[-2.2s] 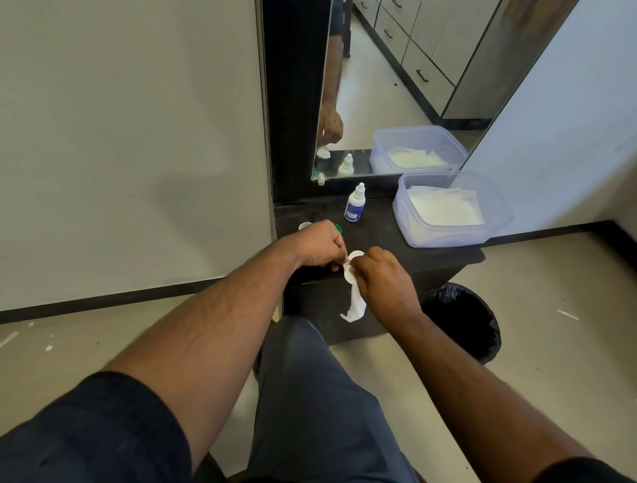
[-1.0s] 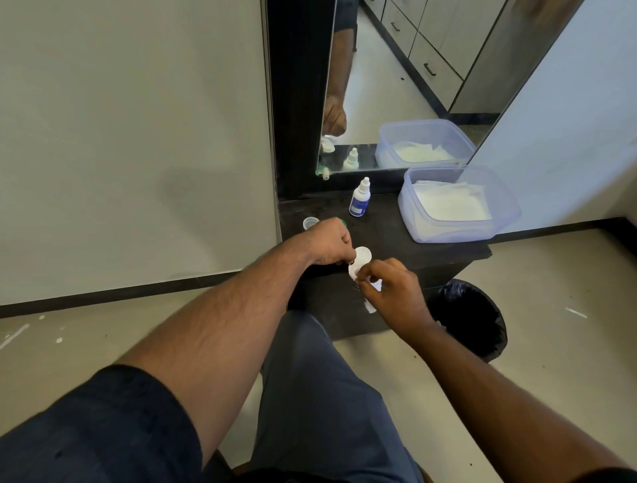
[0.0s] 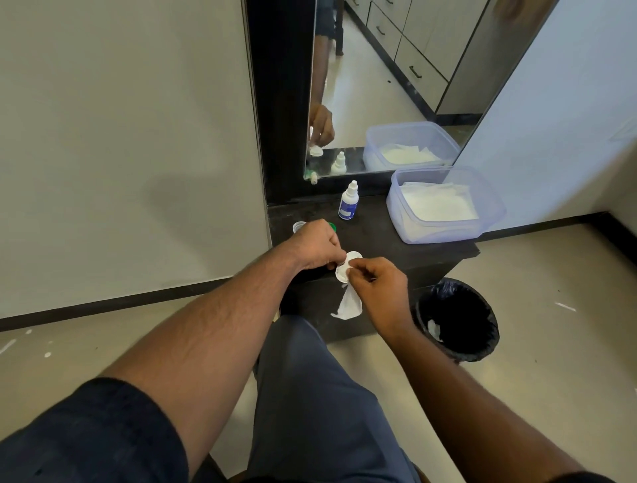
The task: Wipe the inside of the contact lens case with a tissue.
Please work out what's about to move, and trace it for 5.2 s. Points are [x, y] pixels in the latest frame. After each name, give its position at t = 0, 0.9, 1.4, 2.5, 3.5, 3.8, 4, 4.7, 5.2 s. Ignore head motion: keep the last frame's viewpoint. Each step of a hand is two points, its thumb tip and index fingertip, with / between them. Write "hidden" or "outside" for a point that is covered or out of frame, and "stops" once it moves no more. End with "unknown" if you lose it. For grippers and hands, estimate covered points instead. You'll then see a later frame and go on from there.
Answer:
white contact lens case: [348, 266] [351, 267] [351, 269] [343, 247] [336, 234] [332, 227] [333, 228] [324, 220] [331, 254]
white tissue: [348, 303] [348, 305] [343, 306] [356, 292] [334, 283] [321, 277] [333, 267] [343, 272] [358, 271]
left hand: [340, 260]/[340, 264] [345, 261]/[342, 265] [343, 265]/[342, 269] [335, 248]/[341, 249] [327, 234]/[332, 232] [325, 232]/[330, 235] [327, 234]/[332, 238] [319, 227]/[327, 232] [328, 250]/[329, 255]
right hand: [353, 270]/[354, 259] [362, 267]/[357, 268] [359, 273]/[358, 274] [354, 245]/[351, 248] [351, 245]/[348, 242] [338, 248]/[333, 247] [352, 238]/[348, 237] [358, 240]/[354, 241] [352, 251]/[349, 250]

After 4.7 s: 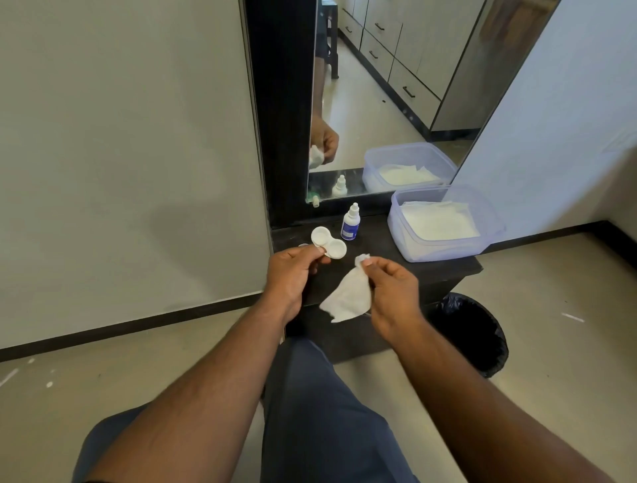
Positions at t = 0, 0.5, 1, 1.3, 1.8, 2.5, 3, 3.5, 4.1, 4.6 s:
white contact lens case: [328, 243] [337, 277] [338, 273] [345, 268] [339, 276] [332, 272] [334, 277] [340, 286] [341, 294] [339, 295]
white tissue: [349, 294] [364, 293] [358, 302] [354, 316] [354, 318] [351, 306] [358, 319] [359, 325] [363, 332] [353, 329]
left hand: [324, 250]/[331, 255] [334, 272]/[335, 278] [341, 264]/[344, 281] [336, 274]/[339, 273] [331, 277]/[332, 276] [332, 281]/[330, 281] [328, 281]/[335, 290] [330, 288]/[339, 296] [332, 290]/[339, 302] [331, 291]/[336, 301]
right hand: [362, 262]/[359, 262] [357, 274]/[355, 272] [353, 284]/[349, 280] [354, 275]/[354, 273] [351, 279]/[347, 279] [352, 285]/[349, 280] [355, 289]/[350, 282] [357, 285]/[348, 279] [347, 298]/[338, 295] [349, 289]/[341, 287]

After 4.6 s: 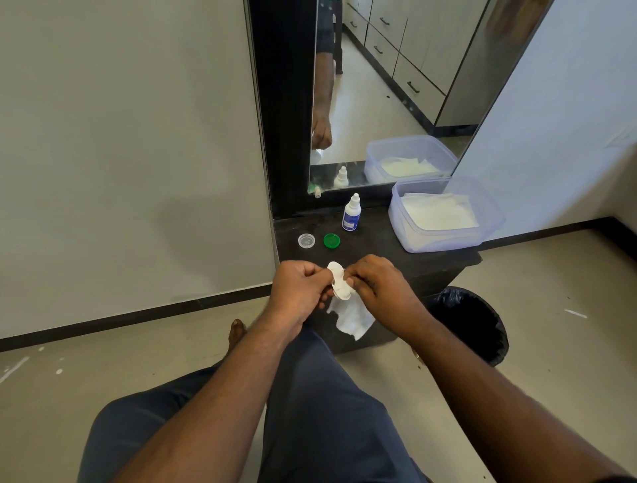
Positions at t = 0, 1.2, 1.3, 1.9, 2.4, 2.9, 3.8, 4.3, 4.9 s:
white contact lens case: [338, 280] [334, 267] [333, 267] [329, 278] [332, 280] [330, 283] [317, 274] stops
white tissue: [351, 314] [337, 299] [340, 302] [339, 313] [345, 276] [339, 278] [359, 278] [342, 285] [351, 289]
left hand: [330, 276]/[335, 285] [323, 270]/[327, 273] [323, 270]/[328, 273] [320, 271]/[325, 279] [326, 270]/[331, 276] [323, 274]/[327, 280] [312, 262]/[314, 269] stops
right hand: [348, 275]/[340, 273] [351, 281]/[344, 268] [354, 281]/[347, 267] [342, 297]/[333, 282] [347, 274]/[337, 259] [348, 301]/[337, 286] [371, 245]/[365, 238] [329, 267]/[322, 264] [330, 266]/[319, 263]

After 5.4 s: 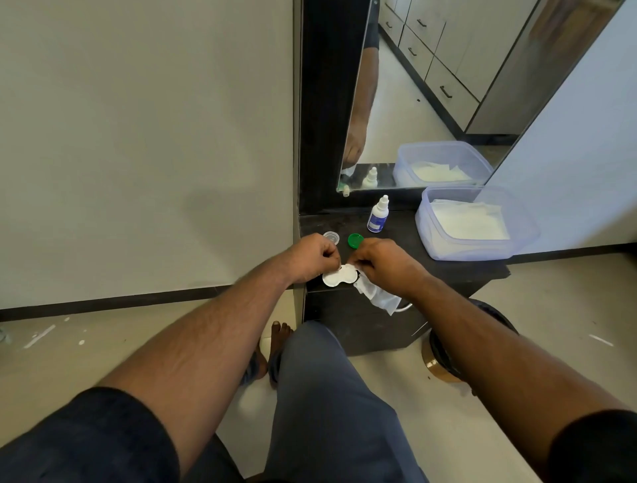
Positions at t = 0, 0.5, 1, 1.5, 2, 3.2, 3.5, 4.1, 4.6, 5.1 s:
white contact lens case: [340, 276] [340, 276] [341, 276] [340, 277] [342, 278] [353, 271] [362, 264] [356, 265] [342, 260] [338, 263]
white tissue: [377, 294] [372, 296] [366, 296] [353, 283] [367, 317] [363, 306] [366, 284] [371, 277] [371, 282] [364, 281]
left hand: [336, 264]/[339, 270] [336, 265]/[337, 270] [337, 265]/[338, 270] [337, 268]/[339, 272] [339, 269]/[341, 272] [345, 261]/[345, 267] [357, 253]/[359, 256] [356, 270]/[353, 257] [348, 276]/[342, 243] [338, 278]/[333, 255]
right hand: [355, 262]/[346, 262] [360, 266]/[349, 264] [361, 275]/[356, 276] [353, 279]/[351, 281] [355, 275]/[355, 281] [382, 269]/[379, 259] [384, 252]/[379, 245] [385, 269]/[384, 247] [384, 266]/[387, 260] [369, 277]/[358, 265]

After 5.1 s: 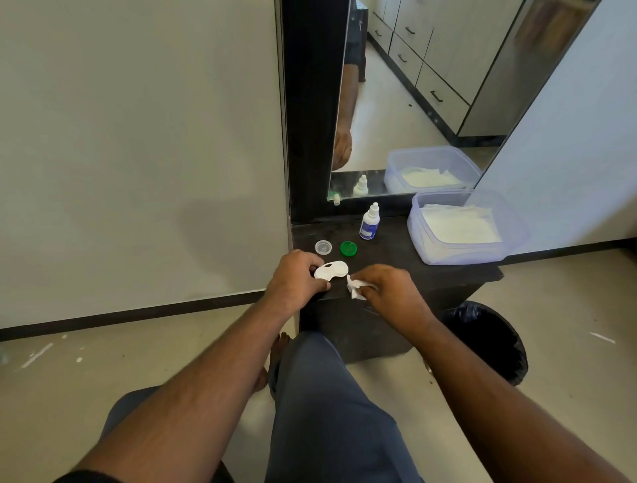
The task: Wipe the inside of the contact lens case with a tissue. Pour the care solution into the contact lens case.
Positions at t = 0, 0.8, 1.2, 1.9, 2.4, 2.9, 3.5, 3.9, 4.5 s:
white contact lens case: [331, 271] [328, 274] [318, 275] [334, 272] stops
white tissue: [357, 288] [338, 276] [351, 273] [376, 268] [495, 309] [506, 320] [478, 339] hidden hidden
left hand: [331, 285]/[326, 263] [328, 287]/[326, 267] [329, 286]/[329, 270] [333, 287]/[326, 251] [484, 301]/[487, 293] [497, 288]/[508, 280] [485, 290]/[502, 281] [430, 285]/[432, 282] [359, 223]/[356, 200]
right hand: [361, 284]/[351, 272] [344, 277]/[330, 265] [333, 284]/[317, 278] [398, 278]/[380, 265] [498, 314]/[491, 303] [516, 324]/[514, 316] [489, 321]/[484, 313] [440, 297]/[438, 288] [377, 232]/[381, 227]

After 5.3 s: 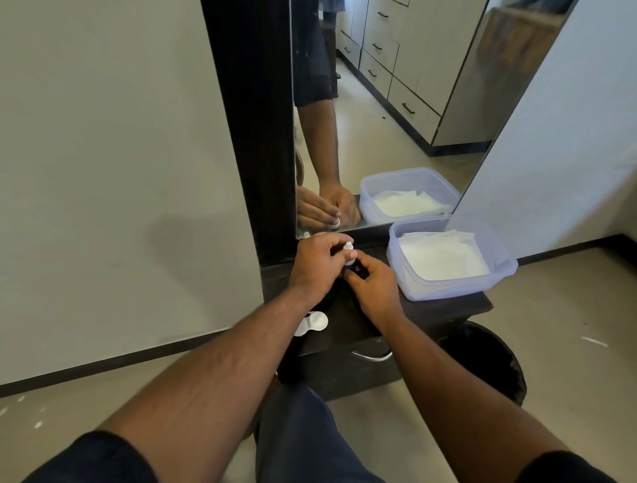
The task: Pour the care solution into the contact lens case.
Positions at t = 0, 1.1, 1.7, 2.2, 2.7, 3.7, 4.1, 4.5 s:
small white solution bottle with blue label: [349, 259] [350, 257] [349, 259] [350, 259] [357, 270] [321, 296] stops
small white bottle cap: [348, 246] [350, 244] [335, 234] [307, 269] stops
left hand: [353, 249]/[351, 235] [341, 253]/[335, 223] [343, 235]/[334, 230] [313, 275]/[313, 255] [308, 336]/[290, 307] [304, 339]/[293, 314] stops
right hand: [343, 269]/[342, 250] [343, 269]/[347, 248] [342, 269]/[350, 248] [343, 270]/[353, 249] [348, 278]/[357, 263] [311, 306]/[311, 298] stops

